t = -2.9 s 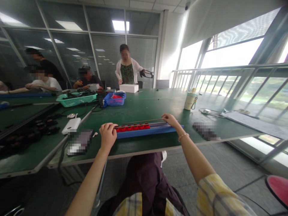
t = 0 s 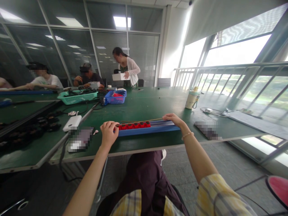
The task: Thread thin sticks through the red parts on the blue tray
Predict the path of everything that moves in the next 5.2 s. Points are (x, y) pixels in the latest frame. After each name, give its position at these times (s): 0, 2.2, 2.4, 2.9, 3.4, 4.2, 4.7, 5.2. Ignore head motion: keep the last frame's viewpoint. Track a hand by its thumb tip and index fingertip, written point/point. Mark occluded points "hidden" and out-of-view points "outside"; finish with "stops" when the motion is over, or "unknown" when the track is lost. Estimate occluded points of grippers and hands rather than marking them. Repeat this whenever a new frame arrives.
right hand: (163, 118)/(164, 121) (159, 124)/(160, 123) (159, 124)/(161, 124) (161, 123)/(161, 125) stops

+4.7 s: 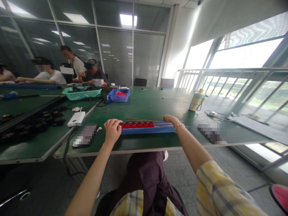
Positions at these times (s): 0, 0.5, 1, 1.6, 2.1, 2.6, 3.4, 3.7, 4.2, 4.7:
right hand: (165, 123)/(164, 124) (165, 123)/(163, 124) (164, 123)/(163, 124) (162, 120)/(161, 120) (162, 117)/(160, 119) (162, 119)/(161, 119) (161, 119)/(161, 120) stops

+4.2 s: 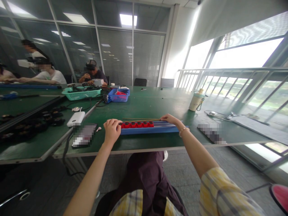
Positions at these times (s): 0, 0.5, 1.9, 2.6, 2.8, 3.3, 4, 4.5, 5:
right hand: (160, 120)/(160, 122) (161, 120)/(161, 122) (168, 122)/(166, 125) stops

